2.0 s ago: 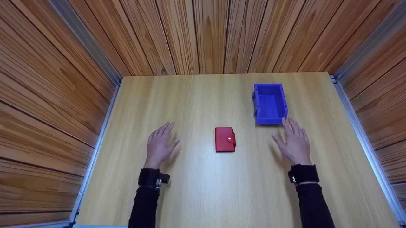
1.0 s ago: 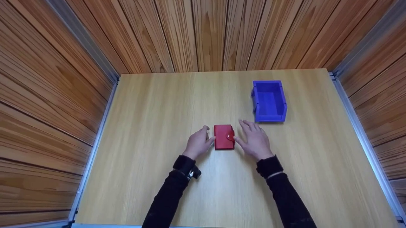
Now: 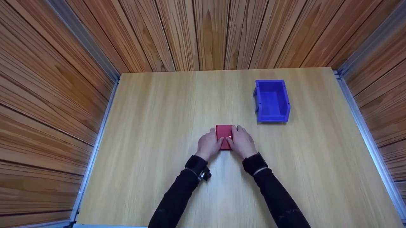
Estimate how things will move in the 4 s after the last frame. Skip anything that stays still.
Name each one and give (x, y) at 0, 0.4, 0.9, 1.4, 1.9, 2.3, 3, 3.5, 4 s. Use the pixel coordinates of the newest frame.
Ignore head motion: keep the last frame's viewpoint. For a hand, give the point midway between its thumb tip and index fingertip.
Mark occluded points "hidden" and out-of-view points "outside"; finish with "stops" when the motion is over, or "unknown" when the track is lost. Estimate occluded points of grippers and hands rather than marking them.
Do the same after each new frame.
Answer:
red card holder wallet: (225, 136) (225, 136) (229, 133) (231, 131) (232, 130) (232, 133) (232, 136) stops
left hand: (221, 136) (222, 134) (230, 133) (234, 133) (233, 133) (232, 134) (229, 136) (227, 138) (227, 139)
right hand: (233, 134) (234, 134) (237, 133) (239, 135) (241, 135) (242, 135) (253, 137) stops

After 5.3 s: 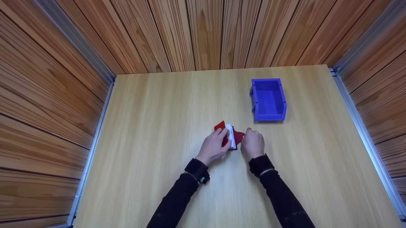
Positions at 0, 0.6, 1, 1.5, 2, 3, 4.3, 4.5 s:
red card holder wallet: (228, 136) (224, 137) (221, 137) (219, 138) (218, 138) (221, 137) (216, 138) (216, 139)
left hand: (233, 138) (219, 137) (210, 137) (206, 140) (206, 139) (226, 134) (208, 137) (208, 138)
right hand: (250, 136) (251, 137) (250, 137) (250, 137) (250, 135) (231, 138) stops

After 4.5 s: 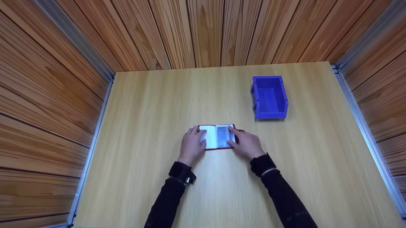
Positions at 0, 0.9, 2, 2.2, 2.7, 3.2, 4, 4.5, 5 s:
blue plastic card: (223, 137) (221, 137) (220, 137) (219, 137) (220, 136) (221, 136) (207, 137) stops
left hand: (209, 136) (208, 137) (215, 140) (215, 141) (214, 142) (214, 141) (211, 136) (207, 138) (207, 138)
right hand: (232, 135) (230, 140) (228, 139) (228, 138) (229, 138) (228, 142) (221, 141) (228, 137) (231, 137)

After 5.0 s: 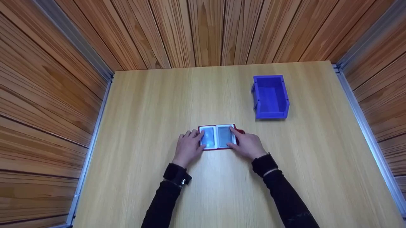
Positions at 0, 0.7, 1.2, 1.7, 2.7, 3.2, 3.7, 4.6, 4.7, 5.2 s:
blue plastic card: (208, 137) (208, 137) (208, 137) (208, 138) (209, 137) (214, 137) (220, 136) (233, 120) (237, 116) (264, 95)
right hand: (232, 137) (232, 137) (224, 137) (217, 140) (219, 140) (224, 139) (230, 137) (243, 122) (248, 118) (275, 97)

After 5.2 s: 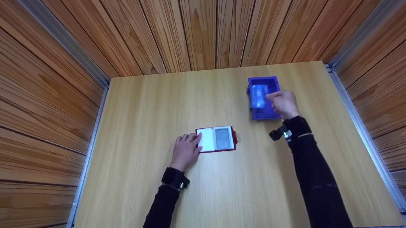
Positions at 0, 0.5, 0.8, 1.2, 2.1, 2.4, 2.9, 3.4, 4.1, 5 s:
blue plastic card: (258, 96) (268, 91) (266, 96) (261, 102) (257, 110) (257, 111) (258, 107) stops
right hand: (269, 98) (278, 93) (276, 96) (272, 101) (272, 108) (269, 104) (245, 112) (225, 138) stops

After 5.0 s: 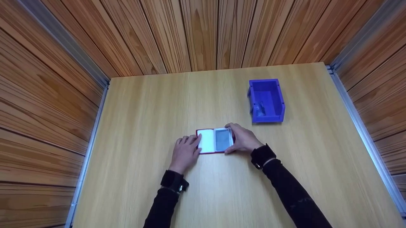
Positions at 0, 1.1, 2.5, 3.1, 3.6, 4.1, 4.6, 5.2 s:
right hand: (228, 141) (225, 136) (223, 127) (213, 139) (211, 143) (218, 138) (220, 138) (214, 142)

